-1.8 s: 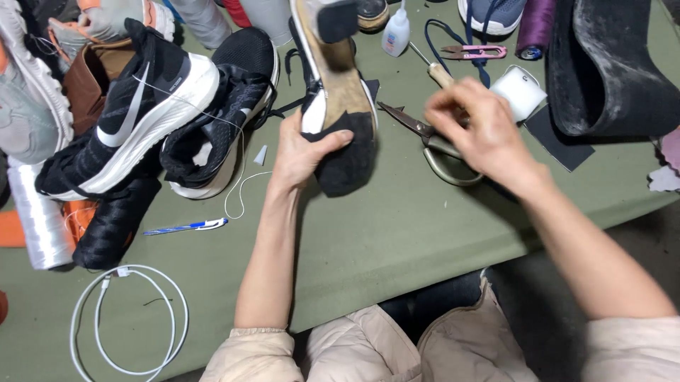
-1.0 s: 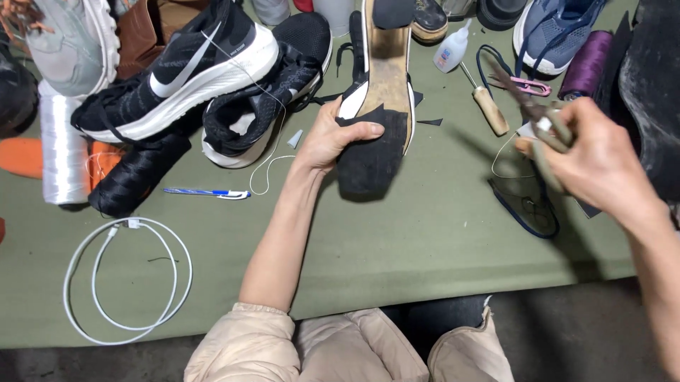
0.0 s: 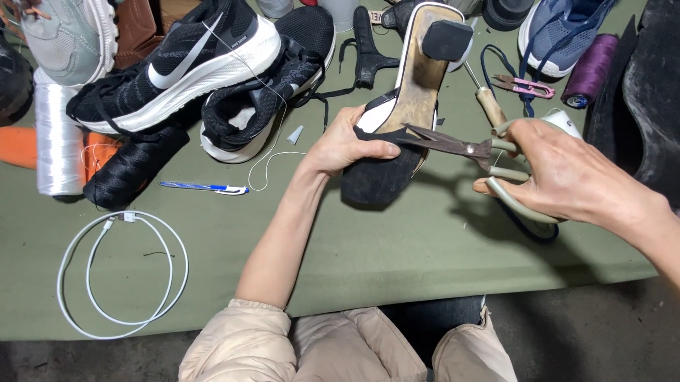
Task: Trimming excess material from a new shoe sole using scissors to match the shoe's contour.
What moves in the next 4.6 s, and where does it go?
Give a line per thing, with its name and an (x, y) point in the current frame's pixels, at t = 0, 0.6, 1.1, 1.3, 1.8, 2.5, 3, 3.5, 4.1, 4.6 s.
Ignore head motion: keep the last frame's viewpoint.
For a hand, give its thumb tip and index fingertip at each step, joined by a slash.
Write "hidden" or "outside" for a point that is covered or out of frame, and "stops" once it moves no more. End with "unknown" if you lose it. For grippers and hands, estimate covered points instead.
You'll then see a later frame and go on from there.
white heeled sandal with black sole patch: (409, 111) (412, 113) (415, 115) (415, 117) (387, 79) (366, 68) (380, 80) (383, 85) stops
large scissors with gray-green handles: (484, 155) (467, 154) (467, 157) (467, 159) (516, 143) (475, 151) (466, 149) (466, 147) (466, 150) (481, 146)
left hand: (396, 152)/(385, 131) (401, 159)/(397, 134) (402, 160)/(400, 136) (402, 160)/(402, 136) (392, 126)/(387, 97) (379, 109)/(368, 84) (384, 125)/(386, 92) (387, 131)/(387, 100) (392, 134)/(392, 105) (387, 130)/(388, 99)
right hand: (479, 190)/(504, 148) (459, 187)/(507, 149) (459, 189)/(510, 160) (461, 186)/(513, 160) (494, 157)/(490, 181) (453, 169)/(477, 166) (445, 183)/(496, 160) (443, 174)/(498, 159) (443, 183)/(493, 163) (457, 183)/(512, 142)

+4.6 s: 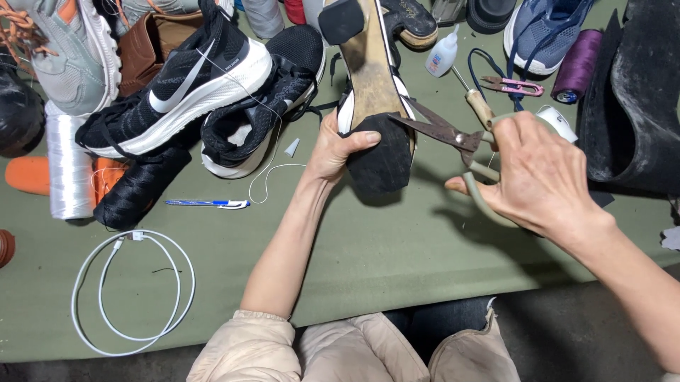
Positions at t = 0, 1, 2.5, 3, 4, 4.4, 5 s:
white heeled sandal with black sole patch: (375, 95) (382, 104) (338, 85) (342, 86) (355, 148) (358, 144) (354, 148)
large scissors with gray-green handles: (470, 146) (454, 151) (450, 172) (487, 198) stops
left hand: (378, 138)/(378, 108) (387, 145)/(386, 118) (351, 125)/(341, 109) (358, 126)/(350, 102) (369, 161)/(366, 142) (359, 149)/(361, 143) (362, 153)/(361, 143)
right hand: (451, 184)/(502, 141) (437, 185)/(490, 153) (430, 163)/(430, 138) (401, 146)/(396, 141) (395, 161)/(397, 161) (396, 157)/(398, 155) (393, 157)/(395, 154)

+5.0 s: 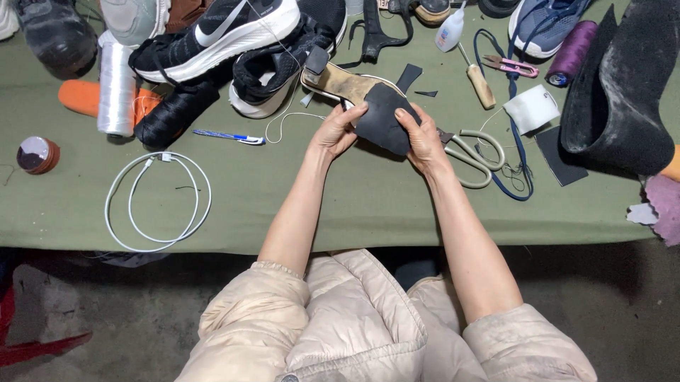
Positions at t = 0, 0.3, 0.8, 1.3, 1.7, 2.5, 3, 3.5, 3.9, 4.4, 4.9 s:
white heeled sandal with black sole patch: (361, 98) (363, 101) (361, 99) (354, 104) (352, 102) (375, 118) (387, 111) (384, 104) (385, 109) (384, 112) (376, 117)
left hand: (368, 104)/(368, 96) (363, 101)/(368, 96) (364, 112)/(366, 100) (377, 119)/(368, 100) (372, 126)/(366, 99) (374, 147)/(375, 82) (394, 134)/(410, 79) (386, 127)/(411, 98) (383, 133)/(397, 101) (378, 145)/(392, 103) (378, 136)/(380, 99)
right hand: (393, 106)/(396, 105) (392, 111)/(396, 109) (392, 119)/(395, 115) (392, 117)/(396, 108) (403, 122)/(410, 111) (398, 126)/(393, 111) (426, 119)/(428, 84) (436, 118)/(446, 88) (438, 114)/(444, 106) (436, 110)/(434, 105) (434, 100)/(457, 77)

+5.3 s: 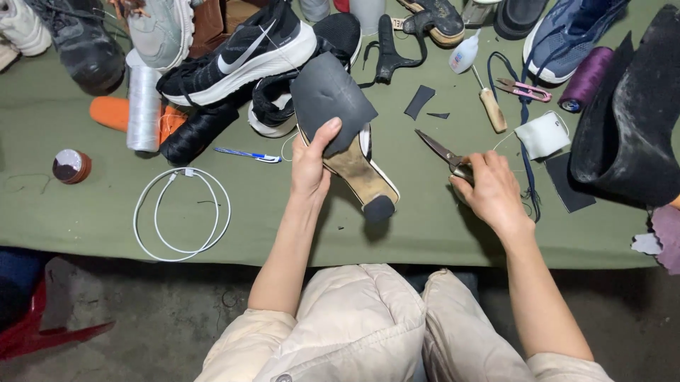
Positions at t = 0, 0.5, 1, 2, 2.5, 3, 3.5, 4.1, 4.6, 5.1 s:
white heeled sandal with black sole patch: (343, 138) (341, 147) (334, 149) (345, 133) (342, 130) (337, 138) (352, 133) (361, 137) (356, 131) (358, 131)
large scissors with gray-green handles: (459, 166) (461, 167) (456, 166) (415, 189) (394, 194) (422, 176) (429, 173) (429, 171) (414, 158) (414, 157)
left hand: (340, 116)/(334, 111) (318, 107)/(331, 108) (314, 111)/(333, 115) (346, 117)/(335, 111) (350, 117)/(333, 115) (334, 115)/(325, 112) (353, 113)/(342, 110) (358, 116)/(349, 111) (351, 112)/(342, 109) (355, 111)/(344, 107)
right hand: (456, 182)/(465, 165) (469, 189)/(483, 171) (466, 187)/(469, 181) (423, 195)/(411, 204) (405, 197)/(391, 214) (434, 199)/(414, 189) (417, 202)/(435, 186) (418, 200)/(434, 179) (398, 189)/(424, 166) (392, 190)/(425, 163)

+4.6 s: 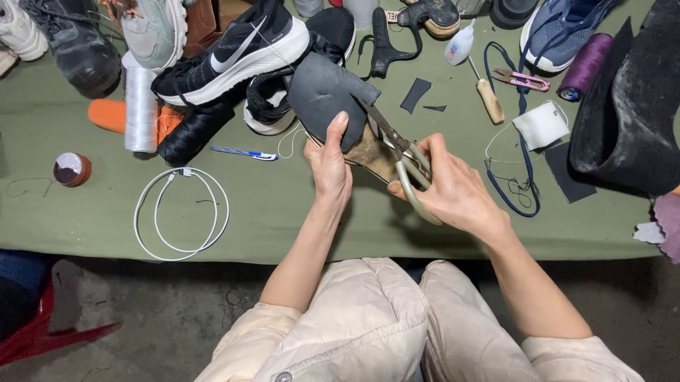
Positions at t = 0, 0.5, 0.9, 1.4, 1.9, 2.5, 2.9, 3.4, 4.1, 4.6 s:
white heeled sandal with black sole patch: (351, 127) (352, 127) (354, 117) (324, 122) (327, 124) (313, 143) (306, 157) (344, 114) (372, 118) (374, 122)
large scissors with gray-green handles: (405, 152) (405, 150) (400, 146) (366, 163) (359, 166) (356, 193) (354, 210) (399, 165) (426, 154) (428, 151)
left hand: (345, 109)/(336, 106) (349, 107)/(337, 104) (346, 104)/(347, 100) (298, 129)/(313, 109) (290, 131)/(314, 112) (286, 116)/(285, 115) (279, 133)/(277, 130) (325, 118)/(327, 99) (370, 101)/(363, 102) (374, 101)/(365, 102)
right hand: (393, 184)/(419, 160) (387, 185)/(420, 157) (377, 188)/(419, 148) (361, 216)/(391, 159) (361, 218)/(384, 160) (360, 233)/(384, 181) (363, 250)/(386, 197) (380, 209)/(426, 178) (411, 159)/(440, 185) (414, 154)/(444, 186)

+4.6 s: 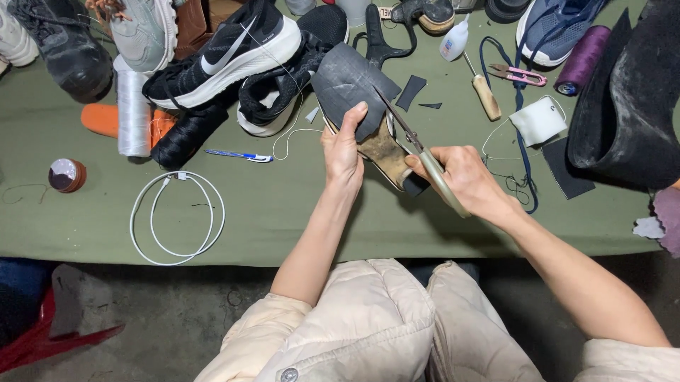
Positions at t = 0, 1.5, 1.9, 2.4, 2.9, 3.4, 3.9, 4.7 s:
white heeled sandal with black sole patch: (367, 122) (364, 120) (368, 124) (370, 133) (371, 130) (371, 133) stops
left hand: (365, 101)/(356, 102) (366, 97)/(356, 98) (371, 101)/(360, 101) (373, 109)/(364, 109) (373, 112)/(364, 110) (377, 119)/(366, 116) (381, 122)/(368, 118) (382, 128)/(369, 123)
right hand: (407, 154)/(438, 186) (402, 158)/(435, 178) (408, 160)/(438, 186) (426, 160)/(446, 187) (400, 179)/(436, 162) (401, 168)/(434, 177) (411, 169)/(430, 185) (390, 167)/(419, 163)

